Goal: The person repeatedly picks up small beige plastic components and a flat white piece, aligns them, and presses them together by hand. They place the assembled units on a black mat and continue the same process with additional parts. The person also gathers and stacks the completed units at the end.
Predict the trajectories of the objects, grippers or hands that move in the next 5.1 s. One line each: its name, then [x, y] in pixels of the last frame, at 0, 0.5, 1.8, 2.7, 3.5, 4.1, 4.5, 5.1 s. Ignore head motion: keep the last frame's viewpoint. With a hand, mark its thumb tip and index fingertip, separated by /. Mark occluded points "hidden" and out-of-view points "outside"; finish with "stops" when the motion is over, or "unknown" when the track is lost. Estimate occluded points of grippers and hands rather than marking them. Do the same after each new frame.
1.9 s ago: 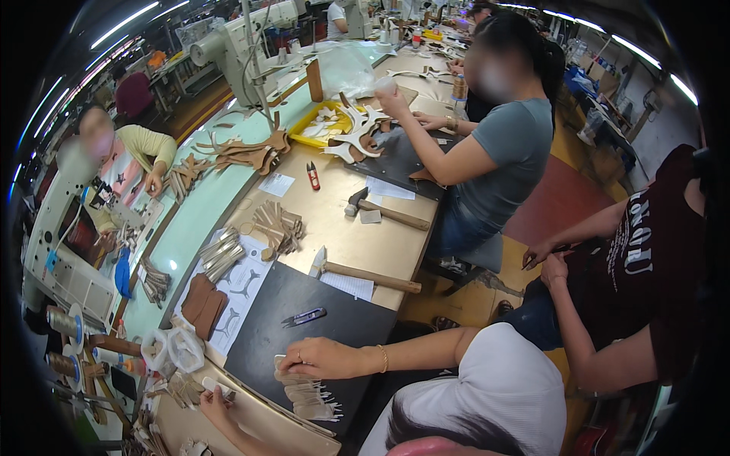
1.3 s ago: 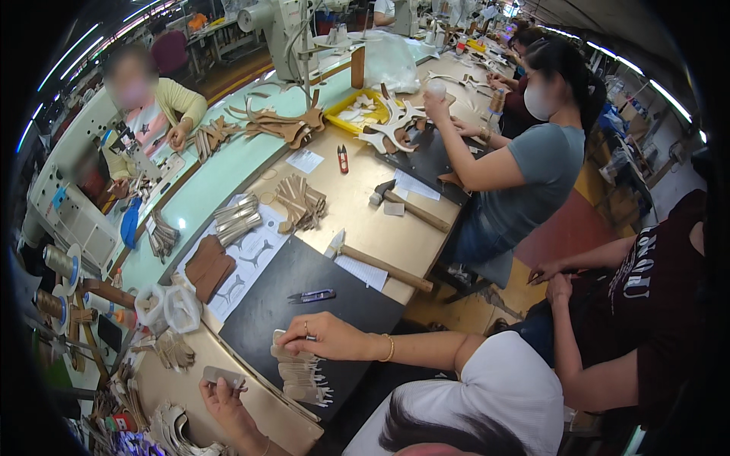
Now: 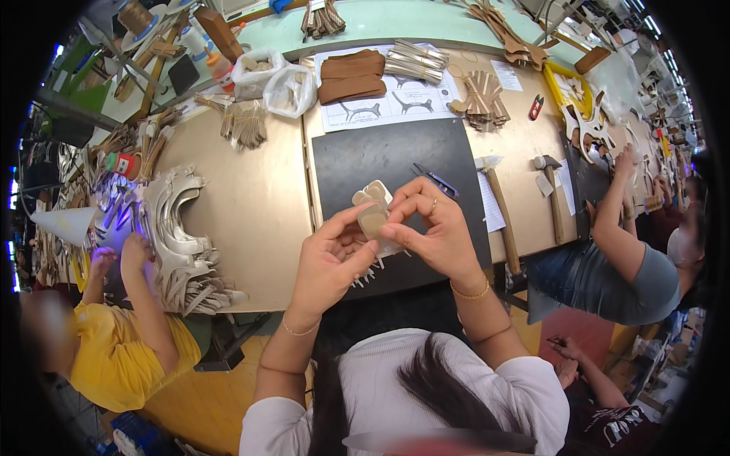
small beige oval component: [373, 223] [373, 228] [369, 223] [357, 211] hidden hidden hidden hidden
stack of beige assembled pieces: [365, 243] [365, 243] [365, 243] [365, 243] [361, 235] [350, 242] [345, 249] [354, 238]
left hand: [376, 243]/[373, 205] [376, 248]/[375, 213] [371, 237]/[368, 227] [355, 233]/[347, 229] [343, 277]/[348, 218] [345, 272]/[340, 212] [343, 276]/[333, 227] [358, 261]/[341, 224]
right hand: [384, 232]/[392, 225] [383, 231]/[395, 227] [379, 225]/[380, 223] [365, 222]/[371, 216] [375, 220]/[398, 179] [354, 231]/[358, 200] [350, 243]/[346, 214] [368, 234]/[348, 201]

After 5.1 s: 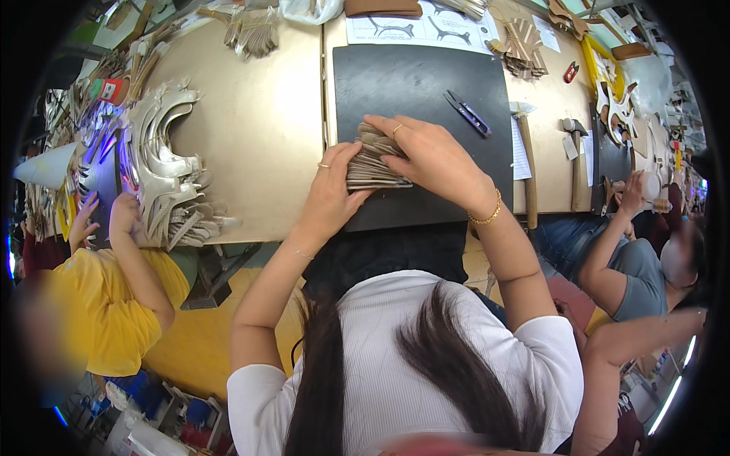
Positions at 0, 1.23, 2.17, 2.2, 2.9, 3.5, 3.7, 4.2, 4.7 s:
left hand: [372, 189]/[359, 144] [376, 189]/[369, 139] [376, 191]/[373, 144] [375, 190]/[373, 145] [370, 188]/[369, 158] [372, 190]/[370, 166] stops
right hand: [389, 159]/[371, 119] [390, 157]/[374, 116] [386, 159]/[382, 108] [386, 158]/[382, 107] [389, 161]/[381, 107] [391, 146]/[384, 111] [398, 154]/[384, 114] [394, 155]/[373, 119] [388, 149]/[373, 117]

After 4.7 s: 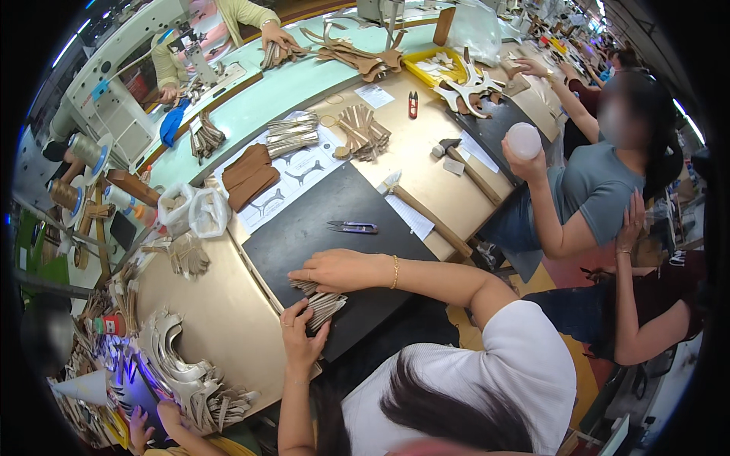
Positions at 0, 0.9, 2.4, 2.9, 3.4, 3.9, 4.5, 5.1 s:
stack of beige assembled pieces: [321, 302] [318, 308] [327, 288] [322, 291] [325, 292] [327, 294] [329, 307] [330, 305]
smaller stack of beige assembled pieces: hidden hidden [321, 272] [314, 278] [314, 279] [313, 278] [327, 257] [327, 267]
left hand: [327, 322]/[312, 311] [328, 321]/[310, 308] [341, 311]/[318, 293] [338, 317]/[307, 300] [341, 319]/[318, 306] [339, 318]/[318, 307] [339, 318]/[311, 299] [340, 315]/[313, 297]
right hand: [320, 290]/[295, 276] [322, 298]/[293, 279] [342, 276]/[312, 255] [335, 287]/[304, 264] [333, 294]/[305, 265] [326, 287]/[304, 268] [336, 269]/[317, 248] [335, 279]/[322, 253]

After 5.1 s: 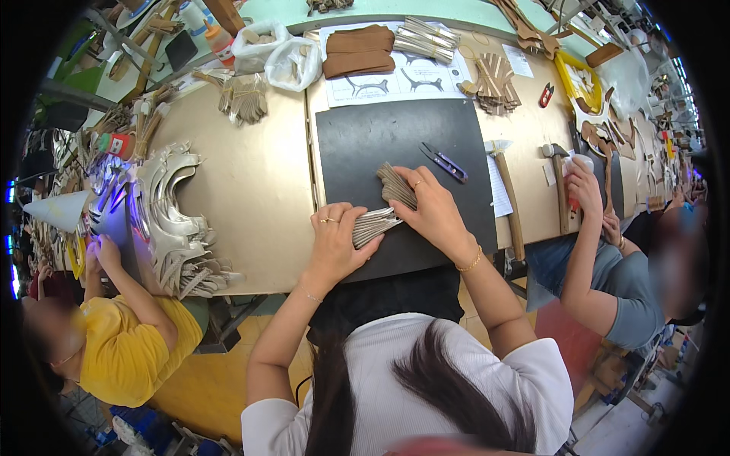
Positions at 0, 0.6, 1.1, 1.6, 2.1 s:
stack of beige assembled pieces: [373, 225] [361, 151] [370, 168] [379, 179] [357, 179]
left hand: [376, 239]/[362, 207] [363, 154]/[362, 145] [370, 164]/[380, 155] [377, 176]/[381, 161] [367, 182]/[355, 168]
right hand: [397, 203]/[400, 169] [409, 209]/[410, 178] [402, 208]/[407, 169] [405, 210]/[431, 155] [403, 211]/[402, 175]

